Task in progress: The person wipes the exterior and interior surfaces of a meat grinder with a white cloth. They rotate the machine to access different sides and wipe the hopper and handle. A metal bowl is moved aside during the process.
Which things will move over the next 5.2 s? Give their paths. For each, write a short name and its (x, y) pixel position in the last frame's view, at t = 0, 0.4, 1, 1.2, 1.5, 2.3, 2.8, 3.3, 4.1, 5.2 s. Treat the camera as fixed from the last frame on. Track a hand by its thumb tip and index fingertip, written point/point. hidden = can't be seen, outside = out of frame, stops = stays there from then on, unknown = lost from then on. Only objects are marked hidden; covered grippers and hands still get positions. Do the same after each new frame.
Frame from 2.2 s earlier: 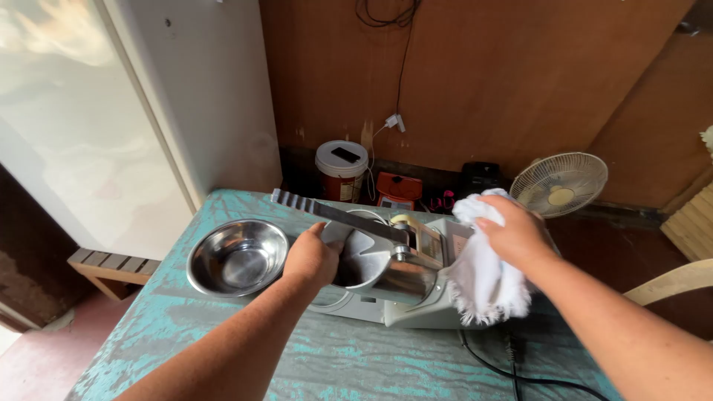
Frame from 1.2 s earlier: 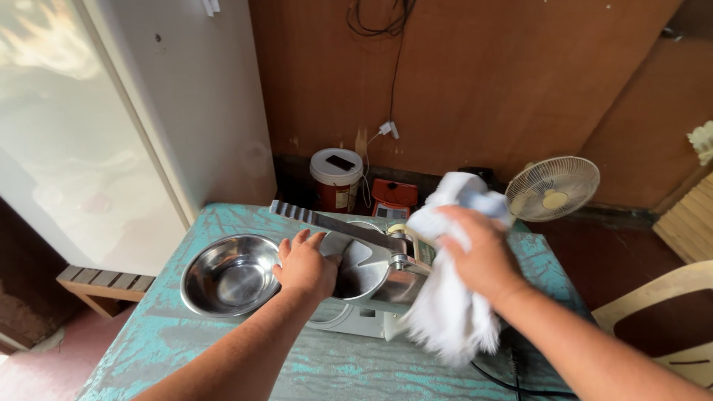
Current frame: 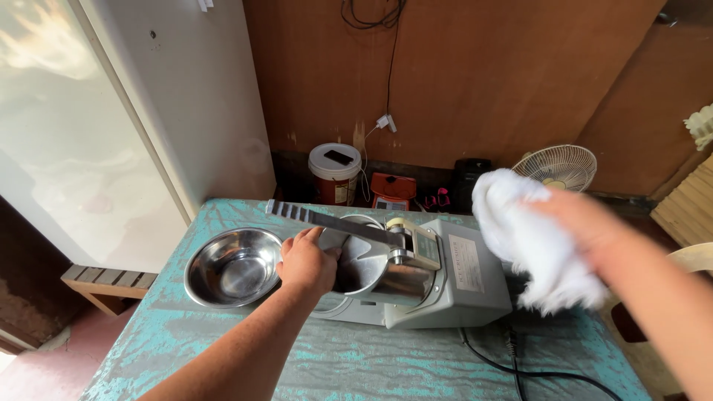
white cloth: (533, 243) (483, 245) (468, 233) (486, 240) (450, 250) (451, 236) (443, 248) (455, 249) (473, 257) (483, 257)
gray metal grinder machine with lever: (417, 273) (418, 272) (419, 272) (416, 275) (412, 273) (418, 272) (416, 274) (416, 278) (418, 305) (425, 316)
left hand: (339, 252)/(323, 228) (336, 250)/(320, 225) (336, 251)/(319, 225) (334, 249)/(317, 226) (335, 249)/(317, 226) (337, 249)/(319, 227) (337, 252)/(319, 228) (337, 254)/(323, 236) (337, 279)/(335, 271) (336, 291)/(338, 293)
right hand: (504, 223)/(510, 211) (496, 207)/(504, 188) (460, 246)/(463, 219) (473, 247)/(475, 222) (464, 255)/(463, 229) (461, 242)/(460, 217) (457, 253)/(455, 227) (460, 255)/(459, 228) (473, 249)/(460, 226) (457, 254)/(446, 239)

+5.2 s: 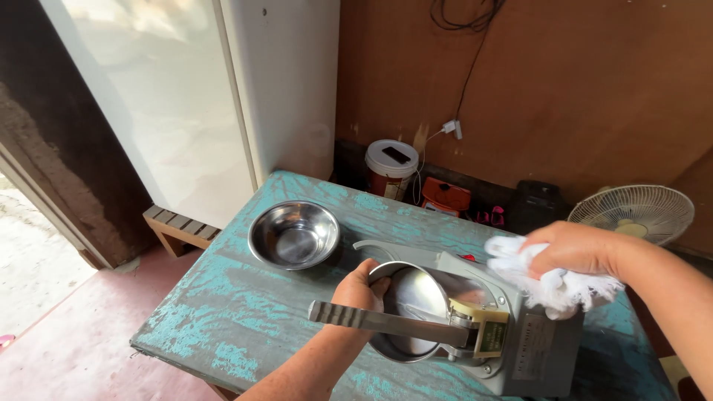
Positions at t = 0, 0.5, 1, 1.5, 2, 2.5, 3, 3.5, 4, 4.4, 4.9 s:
white cloth: (548, 281) (535, 270) (479, 264) (518, 258) (524, 262) (489, 244) (495, 250) (535, 263) (549, 269) (540, 266) (553, 269)
gray metal grinder machine with lever: (474, 325) (480, 324) (473, 320) (473, 313) (472, 313) (471, 310) stops
left hand: (387, 279)/(389, 282) (391, 278)/(389, 282) (390, 277)/(388, 266) (391, 275)/(396, 270) (388, 275)/(390, 265) (388, 272)/(389, 263) stops
right hand: (520, 271)/(508, 254) (516, 267)/(504, 253) (487, 262)/(472, 244) (534, 265)/(474, 250) (532, 273)/(479, 261) (494, 255)/(462, 232) (514, 257)/(472, 240) (532, 263)/(486, 246) (534, 265)/(496, 250) (527, 264)/(493, 247) (524, 265)/(491, 251)

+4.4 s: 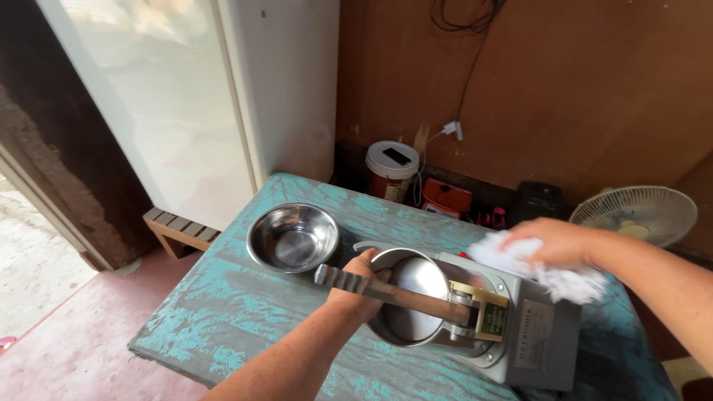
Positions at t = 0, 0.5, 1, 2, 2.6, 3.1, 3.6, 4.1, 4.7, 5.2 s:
white cloth: (535, 267) (547, 271) (543, 272) (527, 261) (523, 257) (552, 263) (502, 237) (547, 249) (510, 270) (541, 264)
gray metal grinder machine with lever: (472, 312) (471, 311) (472, 312) (473, 308) (474, 306) (463, 294) (467, 288) (469, 287) (462, 280) (469, 281)
left hand: (388, 272)/(387, 261) (387, 272)/(387, 263) (387, 274)/(385, 264) (391, 267)/(389, 256) (388, 271)/(387, 254) (388, 250)/(388, 248) (395, 244)/(384, 224) (396, 241)/(386, 223) (377, 245)/(382, 234) (436, 264)/(402, 204)
right hand: (521, 266)/(488, 249) (519, 267)/(485, 253) (522, 269)/(490, 254) (511, 268)/(464, 250) (509, 262)/(471, 242) (521, 249)/(505, 232) (483, 227)/(453, 221) (532, 234)/(500, 223) (519, 260)/(508, 237) (524, 257)/(520, 226)

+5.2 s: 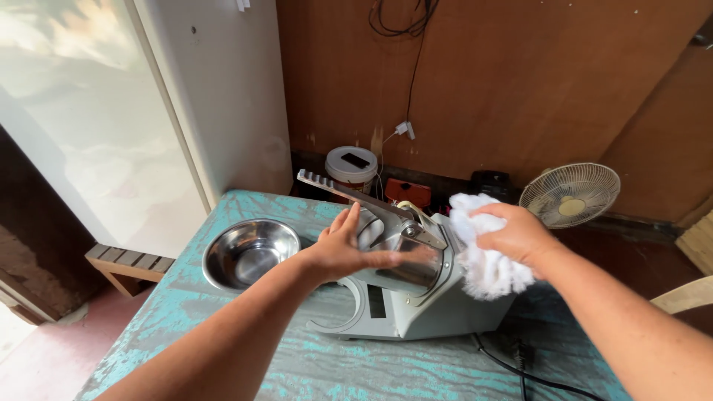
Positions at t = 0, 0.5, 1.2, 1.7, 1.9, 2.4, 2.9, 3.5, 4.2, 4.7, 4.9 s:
white cloth: (485, 247) (462, 249) (486, 260) (482, 256) (445, 248) (469, 276) (432, 318) (498, 260) (495, 277) (499, 276) (456, 272)
left hand: (390, 262)/(353, 208) (389, 286)/(355, 217) stops
right hand: (469, 243)/(463, 215) (468, 245)/(456, 222) (477, 250)/(466, 225) (474, 246)/(465, 222) (460, 245)/(448, 223) (471, 274)/(458, 248) (451, 344)/(428, 321) (475, 267)/(479, 235) (488, 282)/(488, 251) (486, 277)/(487, 246) (463, 282)/(461, 251)

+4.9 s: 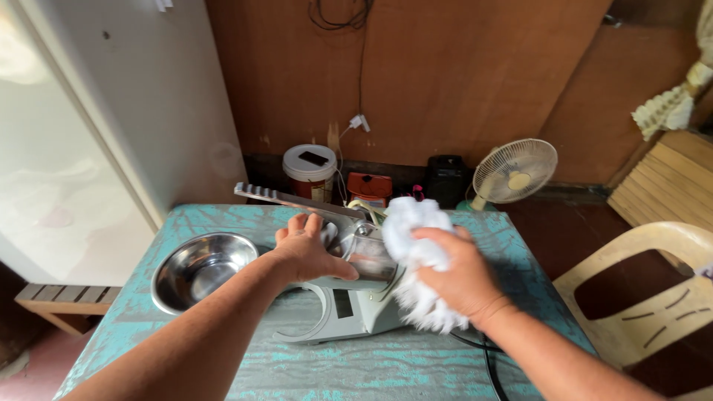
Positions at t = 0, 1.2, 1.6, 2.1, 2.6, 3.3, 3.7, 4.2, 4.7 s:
white cloth: (420, 262) (463, 257) (470, 260) (461, 250) (461, 245) (409, 248) (431, 240) (422, 243) (413, 250)
right hand: (428, 270)/(423, 241) (453, 260)/(448, 230) (458, 261)/(451, 233) (446, 254)/(440, 223) (447, 249)/(442, 219) (421, 254)/(413, 223) (431, 249)/(424, 219) (429, 249)/(421, 220) (423, 254)/(415, 222)

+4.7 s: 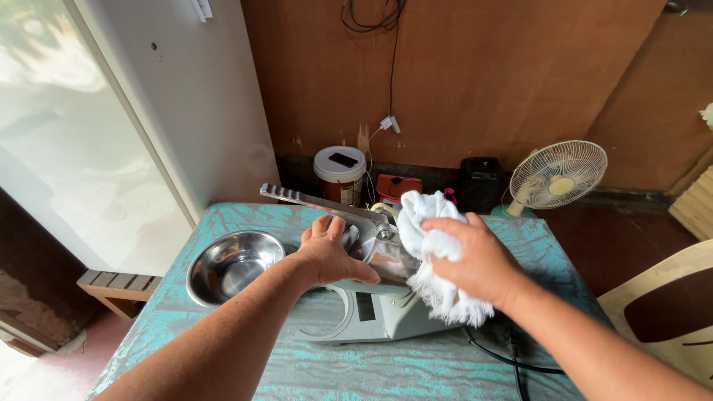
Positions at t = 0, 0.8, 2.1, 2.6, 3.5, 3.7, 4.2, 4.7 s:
white cloth: (438, 256) (467, 255) (488, 267) (481, 255) (455, 275) (468, 257) (466, 252) (440, 244)
gray metal grinder machine with lever: (408, 272) (405, 272) (403, 273) (406, 263) (400, 253) stops
left hand: (374, 287)/(340, 219) (373, 285)/(339, 217) (373, 284)/(338, 217) (385, 247)/(354, 204) (379, 221)/(352, 188) stops
right hand: (447, 261)/(441, 228) (464, 263)/(459, 230) (474, 271)/(474, 237) (475, 260)/(481, 226) (443, 302)/(461, 264) (445, 281)/(472, 246) (447, 277)/(473, 239) (433, 278)/(451, 239)

